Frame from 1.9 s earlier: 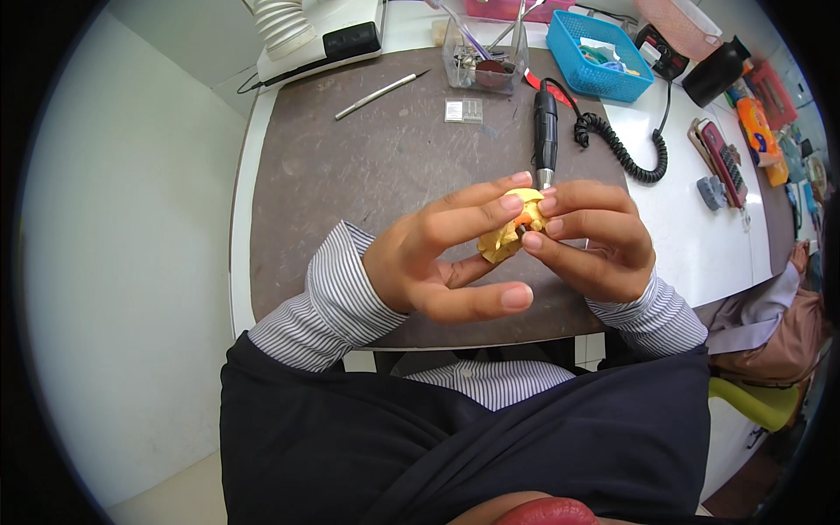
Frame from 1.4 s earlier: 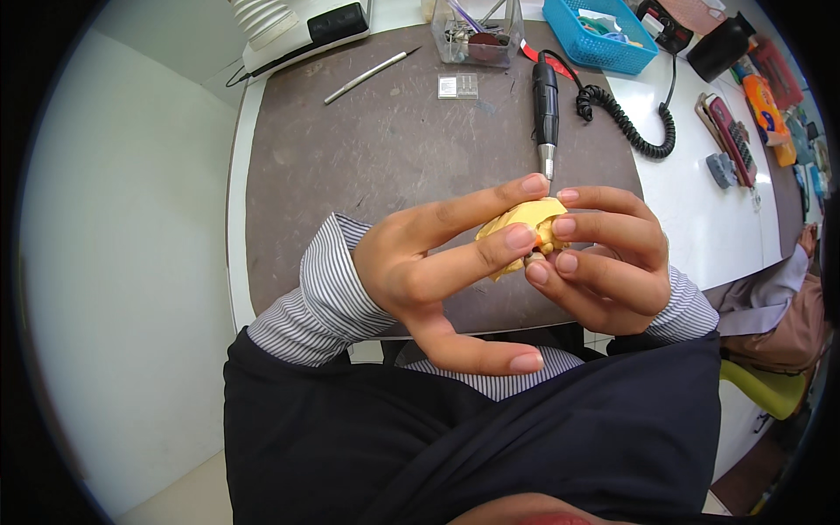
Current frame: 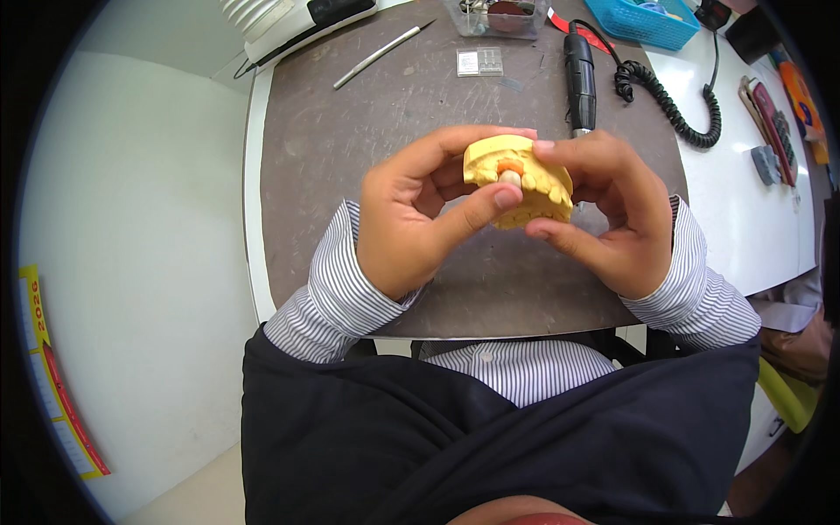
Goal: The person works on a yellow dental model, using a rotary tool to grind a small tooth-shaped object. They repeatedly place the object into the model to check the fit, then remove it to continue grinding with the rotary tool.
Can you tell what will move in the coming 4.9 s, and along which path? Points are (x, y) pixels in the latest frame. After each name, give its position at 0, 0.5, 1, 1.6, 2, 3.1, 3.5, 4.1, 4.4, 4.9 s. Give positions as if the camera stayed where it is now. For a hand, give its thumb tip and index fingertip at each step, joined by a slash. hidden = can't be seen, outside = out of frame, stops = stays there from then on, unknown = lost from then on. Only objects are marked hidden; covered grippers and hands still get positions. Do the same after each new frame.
yellow dental model: (520, 177) (515, 203) (532, 218) (538, 219) (541, 222) (545, 237) (537, 227) (524, 208) stops
small ivory tooth crown: (509, 180) (514, 225) (514, 183) (520, 175) (520, 179) (527, 194) (517, 189) (510, 188) (513, 181) (509, 168)
left hand: (514, 198)/(516, 136) (507, 240)/(507, 154) (499, 205)/(506, 153) (511, 229)/(501, 143) (513, 241)/(503, 152) (518, 262)/(514, 182) (507, 232)/(500, 135) (506, 196)/(525, 161) (500, 195)/(522, 149) (491, 181)/(501, 148)
right hand: (541, 239)/(542, 148) (543, 253)/(544, 183) (549, 241)/(536, 166) (594, 172)/(550, 190) (602, 209)/(555, 194) (614, 244)/(561, 194) (565, 259)/(556, 179) (545, 268)/(543, 181) (545, 257)/(544, 168) (542, 221)/(536, 162)

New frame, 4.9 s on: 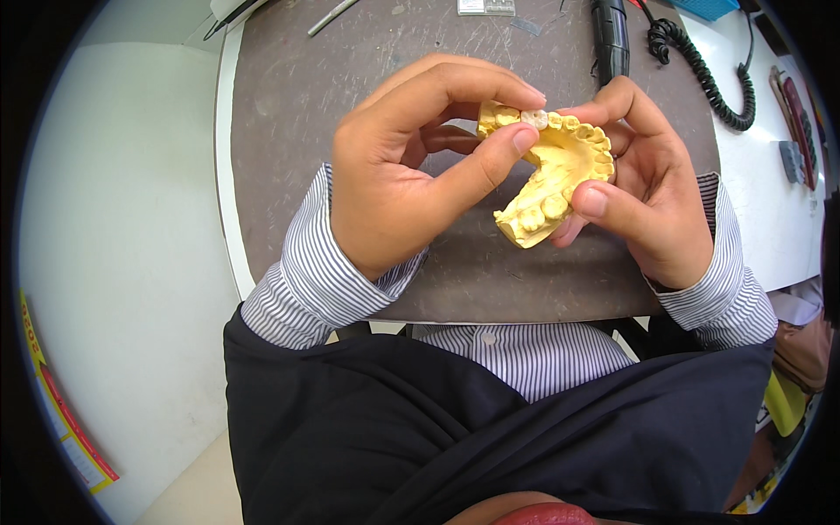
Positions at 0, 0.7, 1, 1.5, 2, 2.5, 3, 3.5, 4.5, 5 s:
yellow dental model: (556, 171) (554, 165) (560, 176) (556, 168) (553, 167) (565, 173) (567, 156) (570, 150) hidden hidden
small ivory tooth crown: (534, 119) (533, 125) (536, 130) (541, 134) (548, 165) (547, 135) (522, 108) (467, 47) (483, 62) (481, 70)
left hand: (510, 135)/(525, 93) (520, 143)/(534, 95) (518, 150)/(535, 106) (524, 138)/(553, 99) (534, 177)/(558, 111) (529, 154)/(555, 92) (510, 137)/(533, 71) (427, 48)/(479, 12) (426, 67)/(506, 16) (414, 61)/(517, 34)
right hand: (580, 194)/(567, 116) (570, 219)/(574, 119) (576, 231)/(580, 122) (572, 247)/(587, 129) (570, 235)/(594, 144) (572, 234)/(592, 128) (572, 205)/(593, 122) (577, 203)/(599, 117) unknown

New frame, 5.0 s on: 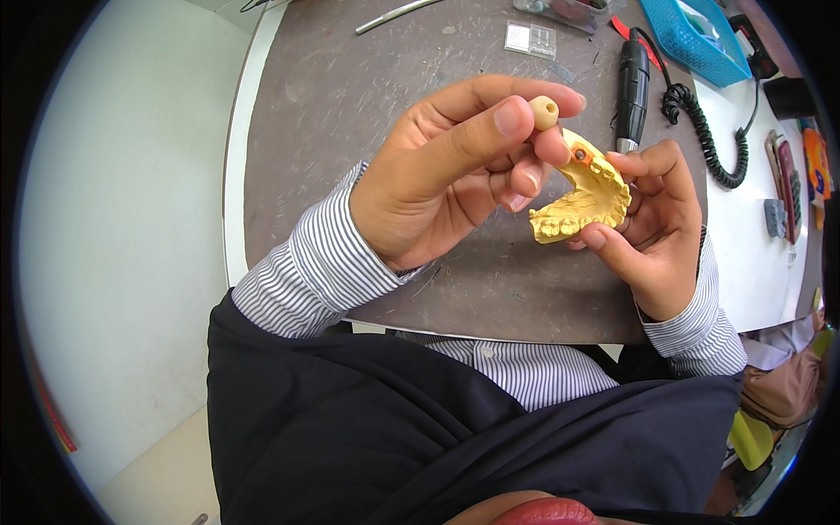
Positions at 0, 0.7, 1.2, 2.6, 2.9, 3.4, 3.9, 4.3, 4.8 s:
yellow dental model: hidden (589, 193) (593, 195) (600, 199) (598, 200) (589, 202) (578, 215) (576, 215) (596, 199)
small ivory tooth crown: (543, 113) (542, 109) (540, 111) (559, 138) (551, 128) (566, 159) (570, 174) (565, 173) (585, 154)
left hand: (494, 91)/(575, 89) (504, 102)/(567, 72) (501, 95)/(569, 79) (518, 128)/(588, 104) (515, 113)/(579, 90) (543, 184)/(564, 136) (538, 185)/(566, 151) (542, 187)/(565, 154) (545, 205)/(579, 127)

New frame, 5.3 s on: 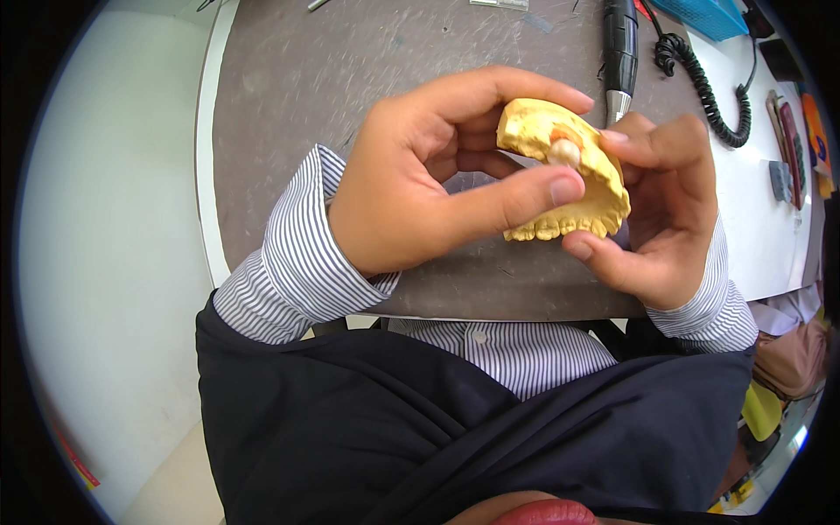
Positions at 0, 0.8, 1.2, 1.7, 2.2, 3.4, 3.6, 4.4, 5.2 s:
yellow dental model: (568, 168) (568, 211) (573, 206) (606, 134) (446, 243) hidden hidden hidden hidden
small ivory tooth crown: (564, 155) (568, 237) (572, 229) (581, 132) (414, 192) hidden hidden hidden hidden
left hand: (556, 188)/(583, 106) (544, 244)/(595, 149) (550, 232)/(595, 143) (598, 184)/(641, 99) (357, 316)/(594, 213) unknown
right hand: (579, 251)/(610, 133) (565, 236)/(632, 193) (566, 239)/(629, 191) (562, 195)/(651, 180) unknown

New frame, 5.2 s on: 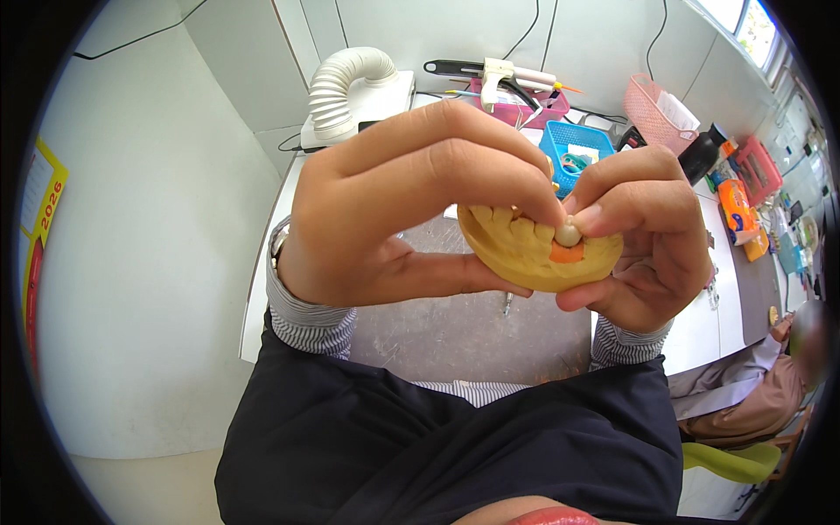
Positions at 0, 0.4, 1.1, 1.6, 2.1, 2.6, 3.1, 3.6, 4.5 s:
yellow dental model: (539, 243) (542, 240) (558, 242) (563, 236) (560, 231) (558, 232) (554, 228) (559, 236) (547, 218)
small ivory tooth crown: (567, 234) (571, 231) (572, 255) (571, 270) (575, 267) (574, 266) (584, 263) (579, 240) (570, 201)
left hand: (509, 288)/(539, 201) (509, 284)/(542, 193) (508, 273)/(521, 229) (515, 276)/(530, 244) (517, 270)/(524, 254) (520, 269)/(531, 252) (509, 265)/(537, 260) (512, 262)/(538, 271) (496, 258)/(537, 176)
right hand: (540, 329)/(586, 210) (542, 327)/(592, 209) (535, 310)/(596, 244) (527, 293)/(597, 263) (524, 288)/(596, 261) (526, 291)/(599, 252) (529, 300)/(617, 246) (519, 303)/(604, 258) (547, 310)/(577, 158)

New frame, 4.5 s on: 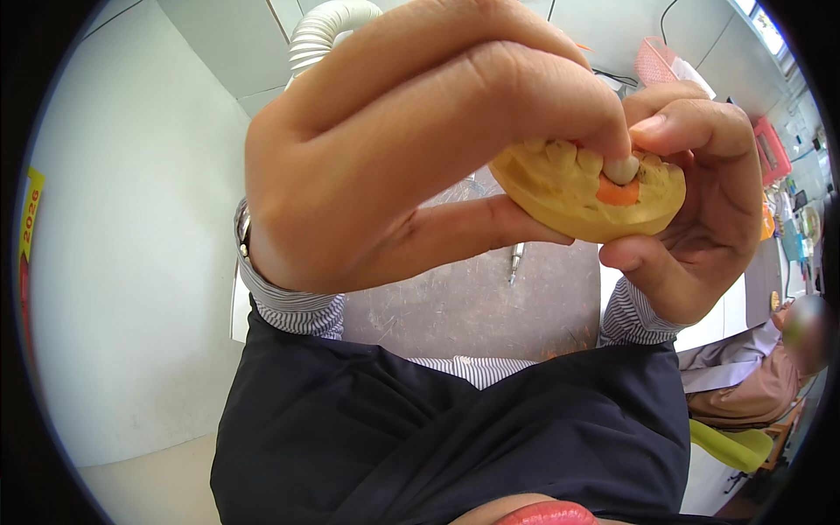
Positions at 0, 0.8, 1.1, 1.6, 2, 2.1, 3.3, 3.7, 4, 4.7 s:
yellow dental model: (588, 188) (630, 186) (598, 140) (557, 72) (534, 70) (536, 75) (601, 71) (614, 73) (621, 77) (621, 88)
small ivory tooth crown: (621, 168) (631, 187) (613, 143) (589, 113) (579, 122) hidden hidden hidden (588, 128) (623, 162)
left hand: (511, 233)/(577, 130) (548, 197)/(604, 140) (545, 173)/(581, 89) (545, 60)/(545, 27) (566, 124)/outside (565, 137)/outside (577, 126)/(601, 43) (587, 131)/(605, 54) (587, 145)/(606, 58) (647, 137)/outside
right hand: (585, 315)/(636, 111) (583, 256)/(652, 145) (580, 217)/(639, 110) (563, 167)/(615, 86) (545, 159)/(588, 119) (544, 164)/(590, 126) (544, 125)/(667, 64) (537, 147)/(599, 122) (547, 155)/(606, 129) (542, 190)/(634, 158)

